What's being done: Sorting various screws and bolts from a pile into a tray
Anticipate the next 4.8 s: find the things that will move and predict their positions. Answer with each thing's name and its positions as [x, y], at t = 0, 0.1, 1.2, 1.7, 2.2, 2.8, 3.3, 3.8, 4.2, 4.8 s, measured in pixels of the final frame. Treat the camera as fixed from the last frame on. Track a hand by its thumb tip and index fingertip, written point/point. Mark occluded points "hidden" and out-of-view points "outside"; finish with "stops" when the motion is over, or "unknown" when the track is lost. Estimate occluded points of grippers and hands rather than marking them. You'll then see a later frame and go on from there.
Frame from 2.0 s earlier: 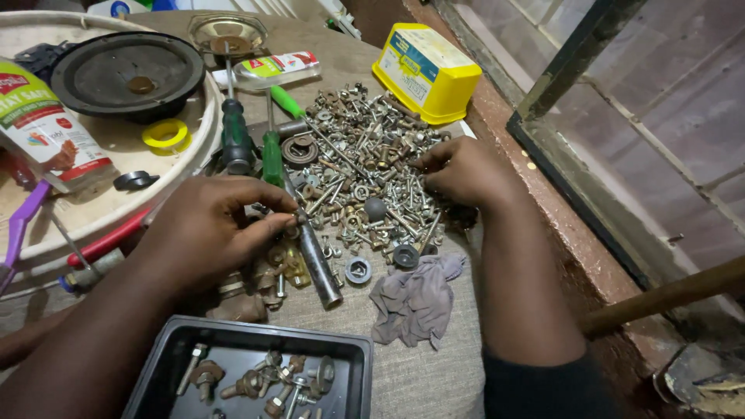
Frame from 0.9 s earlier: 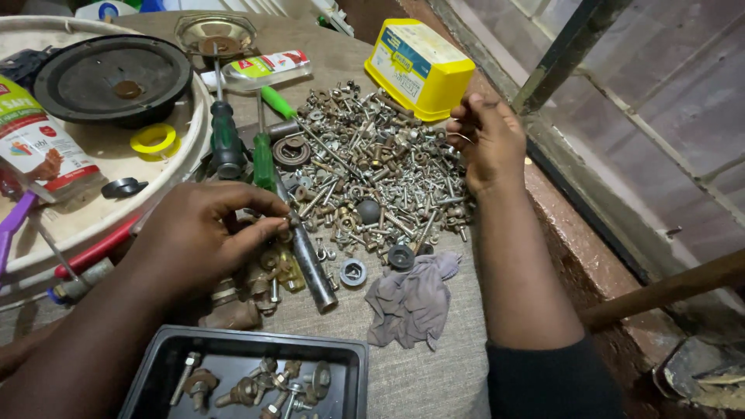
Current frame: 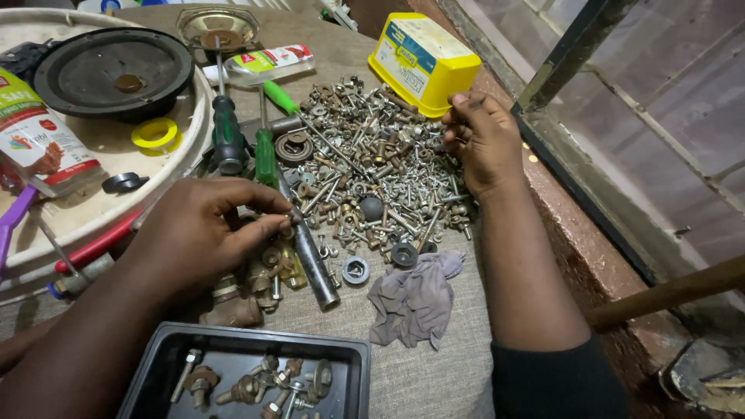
dark grey ball: [371, 207] [371, 207] [371, 207] [371, 207] [371, 207] [371, 207] [371, 207] [366, 195] [349, 220] [331, 250]
short bolt with washer: hidden hidden [382, 182] [415, 138] [255, 363] hidden hidden hidden hidden hidden
right hand: [454, 99]/[457, 102] [451, 100]/[454, 102] [377, 186]/[409, 183] [426, 144]/[415, 140] [287, 360]/[267, 334] [419, 134]/[422, 131] [391, 175]/[415, 173] [372, 204]/[400, 178] [357, 229]/[353, 210] [373, 186]/[336, 163]

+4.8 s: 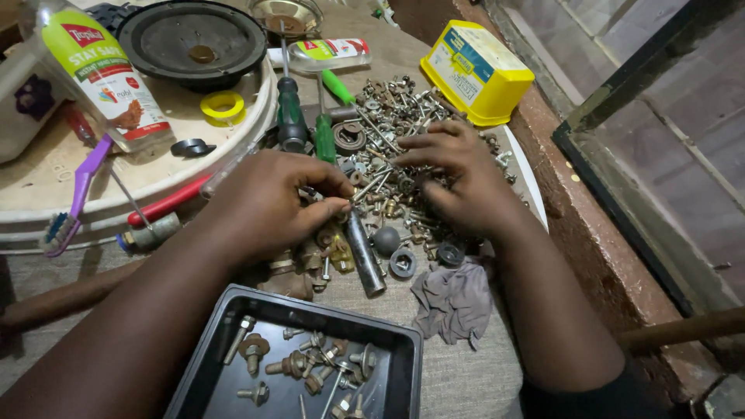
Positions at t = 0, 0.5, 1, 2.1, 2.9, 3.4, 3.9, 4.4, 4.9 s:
right hand: [427, 183]/[395, 157] [406, 205]/[397, 147] [410, 204]/[396, 159] [411, 206]/[411, 187] [423, 180]/[415, 170] [416, 194]/[415, 180] [415, 186]/[418, 175] [409, 147]/[410, 133] [362, 154]/[360, 136]

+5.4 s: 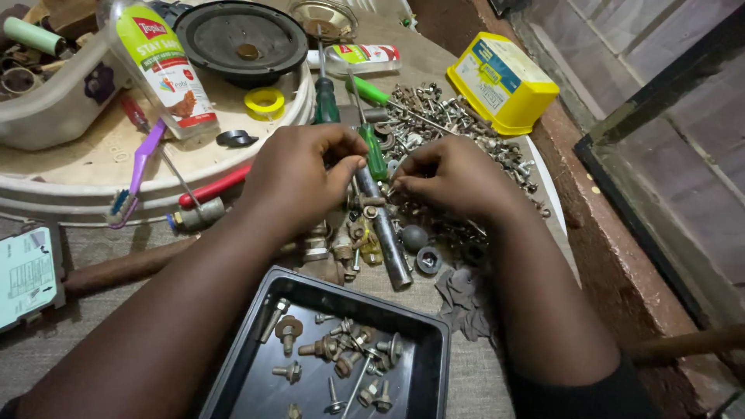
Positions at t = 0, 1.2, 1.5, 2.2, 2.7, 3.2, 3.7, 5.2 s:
short silver bolt: hidden hidden hidden hidden [429, 223] [408, 191] [398, 189] [394, 188]
small metal nut: hidden [380, 190] [385, 193] [390, 204] [393, 218] [397, 204] [395, 191] [390, 188]
left hand: [359, 164]/[364, 156] [372, 191]/[378, 184] [373, 200]/[382, 187] [378, 208]/[390, 198] [387, 222]/[398, 212] [393, 212]/[403, 191] [395, 196]/[401, 183] [387, 189]/[387, 184]
right hand: [400, 189]/[397, 185] [398, 186]/[385, 175] [391, 189]/[385, 176] [445, 204]/[444, 197] [435, 227]/[445, 218] [419, 197]/[421, 200] [402, 190]/[408, 200] [396, 194]/[396, 186]

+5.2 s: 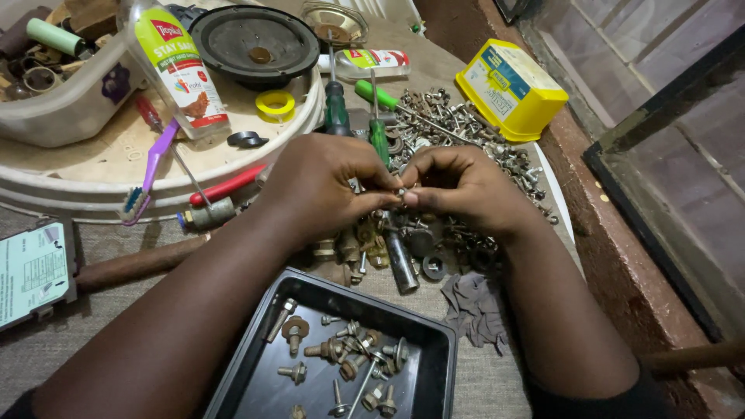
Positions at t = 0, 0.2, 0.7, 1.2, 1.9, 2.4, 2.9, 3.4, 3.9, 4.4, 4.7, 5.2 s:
right hand: [404, 199]/[404, 190] [410, 178]/[406, 191] [406, 188]/[400, 193] [405, 186]/[401, 192] [408, 185]/[403, 195] [404, 200]/[404, 185] [407, 200]/[405, 185] [418, 167]/[404, 192] [405, 182]/[403, 194] [410, 196]/[409, 180] stops

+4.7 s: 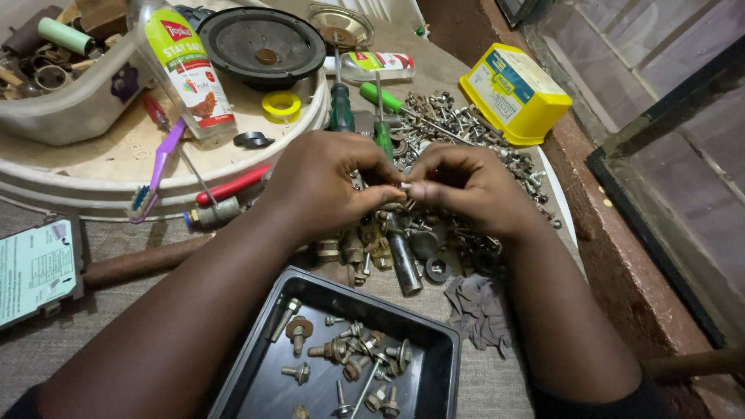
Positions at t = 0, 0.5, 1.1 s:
right hand: [410, 192]/[409, 185] [410, 198]/[411, 178] [425, 171]/[423, 198]

